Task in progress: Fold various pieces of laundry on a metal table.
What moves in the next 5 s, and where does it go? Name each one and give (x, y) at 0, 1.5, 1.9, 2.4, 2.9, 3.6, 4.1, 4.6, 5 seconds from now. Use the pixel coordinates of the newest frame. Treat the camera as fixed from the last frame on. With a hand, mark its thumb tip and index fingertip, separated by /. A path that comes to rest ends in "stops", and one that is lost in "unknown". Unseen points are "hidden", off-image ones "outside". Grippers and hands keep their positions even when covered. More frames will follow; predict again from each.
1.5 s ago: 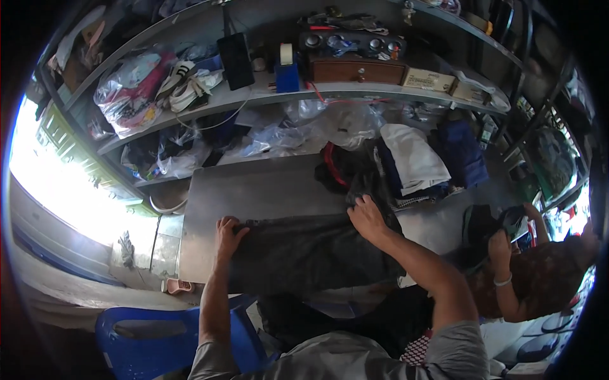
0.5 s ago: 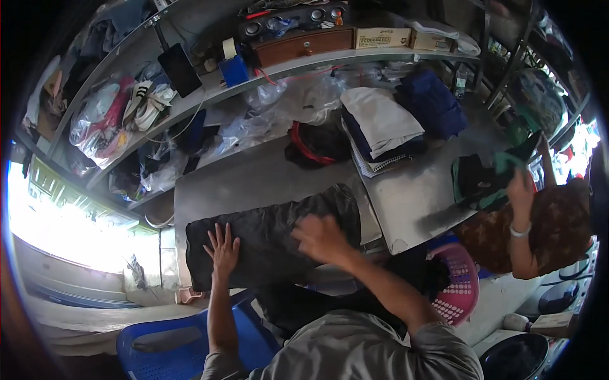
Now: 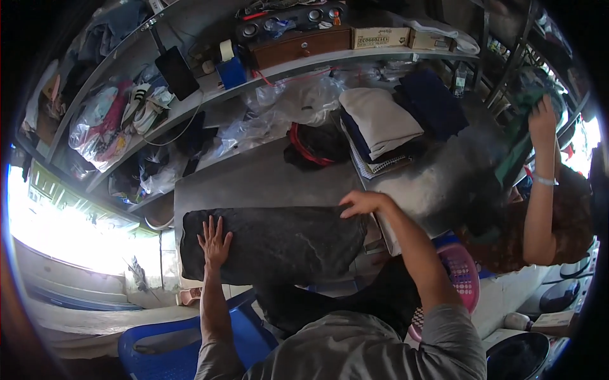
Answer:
dark gray jeans: (274, 244) (280, 229) (271, 233) (279, 229) (275, 235) (293, 227) (292, 226) (286, 231) (282, 230)
right hand: (344, 216)/(341, 206) (325, 213)/(330, 190) (321, 231)/(327, 209) unknown

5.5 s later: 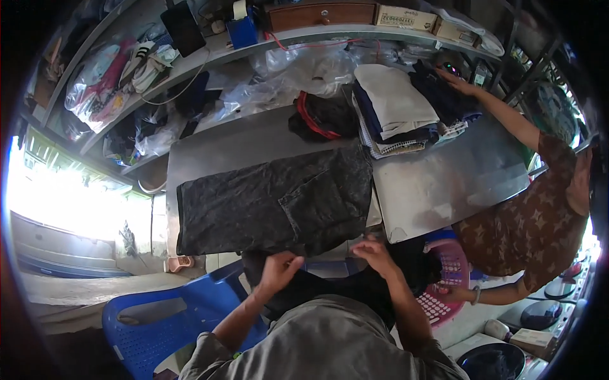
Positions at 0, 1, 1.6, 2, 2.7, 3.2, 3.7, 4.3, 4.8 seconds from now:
dark gray jeans: (279, 204) (272, 202) (265, 203) (273, 200) (279, 199) (297, 190) (303, 194) (314, 194) (327, 191)
left hand: (304, 265)/(302, 255) (307, 193)/(304, 187) (287, 200)/(282, 191) (208, 255)/(198, 238) (196, 239)/(187, 239) (276, 205)/(268, 188) (265, 185)/(262, 174) (280, 190)/(276, 188) (307, 169)/(302, 149)
right hand: (356, 248)/(352, 245) (325, 197)/(330, 172) (323, 184)/(336, 165) (332, 189)/(342, 175) (280, 258)/(267, 242) (281, 263)/(269, 241) (286, 244)/(277, 229) (343, 193)/(343, 199) (347, 186)/(354, 193)

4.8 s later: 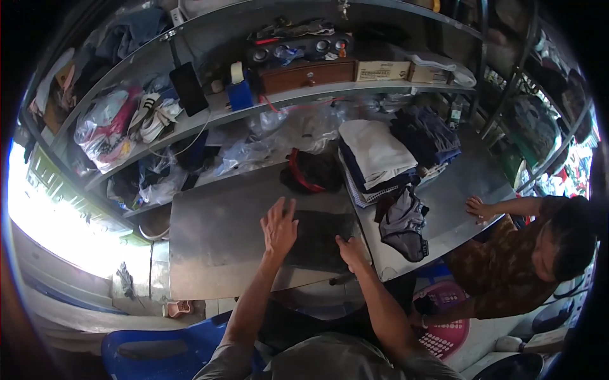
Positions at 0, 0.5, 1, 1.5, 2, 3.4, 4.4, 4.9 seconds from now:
dark gray jeans: (319, 239) (317, 257) (376, 134) (376, 141) stops
black long-sleeved shirt: hidden hidden hidden hidden (422, 304) (321, 239) (308, 228) (257, 236)
left hand: (299, 221)/(294, 203) (303, 251)/(287, 235) (365, 144)/(346, 113) (367, 166)/(354, 143) (317, 257)/(312, 259) (236, 227)/(225, 205) (245, 198)/(244, 196) (197, 242)/(190, 222)
right hand: (337, 233)/(344, 239) (337, 279)/(353, 262) (407, 154)/(407, 136) (405, 166)/(413, 155) (404, 336)/(407, 332) (398, 209)/(398, 198) (290, 236)/(296, 215) (332, 139)/(304, 131)

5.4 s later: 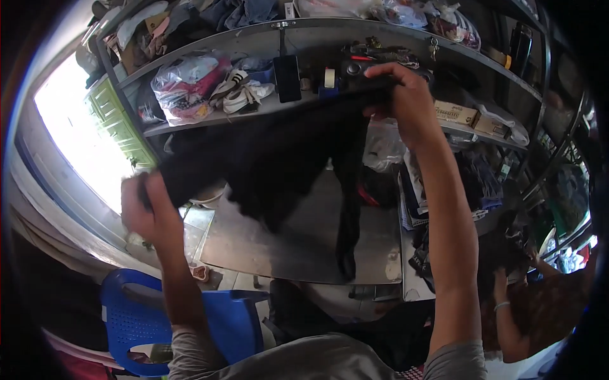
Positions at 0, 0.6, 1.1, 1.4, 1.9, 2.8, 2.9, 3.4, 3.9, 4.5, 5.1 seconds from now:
black long-sleeved shirt: (276, 157) (311, 223) (315, 230) (320, 225) (327, 171) (313, 262) (311, 261) (301, 251) (298, 248) (325, 220) (307, 248)
left hand: (159, 174)/(153, 174) (331, 264)/(333, 249) (239, 225)/(239, 223) (246, 217)/(243, 216) (201, 118)/(203, 115) (244, 287)/(241, 283) (246, 275)/(244, 273) (239, 249)/(235, 243) (203, 244)/(201, 239) (216, 223)/(220, 210) (256, 240)/(247, 223)
right hand: (380, 90)/(367, 79) (363, 257)/(365, 240) (348, 303)/(349, 302) (340, 295)/(339, 293) (453, 146)/(439, 142) (392, 314)/(406, 302) (395, 295)/(411, 283) (330, 214)/(327, 199) (356, 233)/(354, 227) (408, 254)/(411, 239) (360, 248)/(364, 231)

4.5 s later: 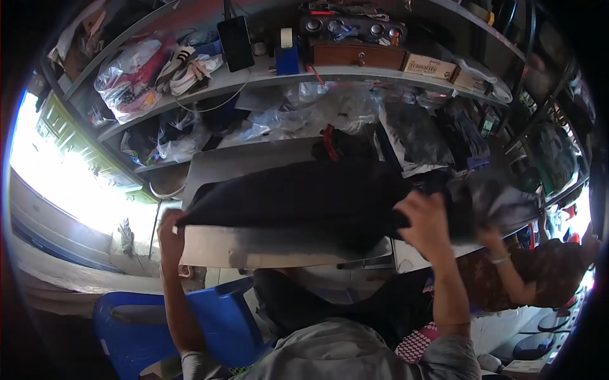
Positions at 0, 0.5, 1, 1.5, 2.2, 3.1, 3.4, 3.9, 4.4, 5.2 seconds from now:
black long-sleeved shirt: (300, 201) (285, 229) (294, 230) (301, 227) (285, 231) (293, 230) (290, 230) (294, 228) (283, 226) (278, 223)
left hand: (182, 222)/(182, 207) (230, 229)/(218, 212) (321, 260)/(323, 233) (319, 262)/(304, 250) (309, 223)/(293, 209) (262, 197)/(252, 177) (314, 273)/(319, 236) (317, 271)/(323, 235) (313, 271)/(310, 242) (306, 255)/(295, 249)
right hand: (400, 228)/(401, 212) (343, 222)/(345, 203) (377, 266)/(381, 256) (378, 167)/(377, 148) (309, 230)/(319, 209) (351, 257)/(359, 230) (379, 260)/(378, 254) (381, 263)/(379, 250) (362, 195)/(326, 192) (327, 216)/(328, 203)

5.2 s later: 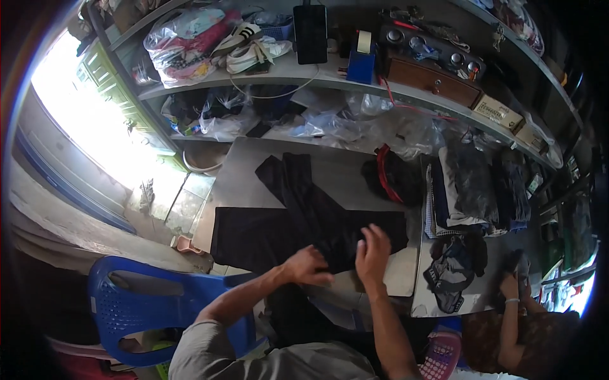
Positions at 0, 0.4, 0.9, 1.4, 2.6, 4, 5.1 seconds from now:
black long-sleeved shirt: (309, 236) (310, 240) (307, 239) (303, 240) (335, 238) (365, 235) (482, 194)
left hand: (329, 276)/(318, 265) (298, 157)/(296, 154) (265, 143)/(256, 139) (226, 218)/(231, 207) (338, 255)/(341, 236) (353, 248)/(359, 227) (441, 232)/(445, 206)
right hand: (361, 242)/(366, 230) (339, 255)/(343, 238) (349, 249)/(359, 233) (359, 247)/(380, 226) (332, 293)/(335, 277) (376, 249)/(393, 235) (494, 254)/(506, 245)

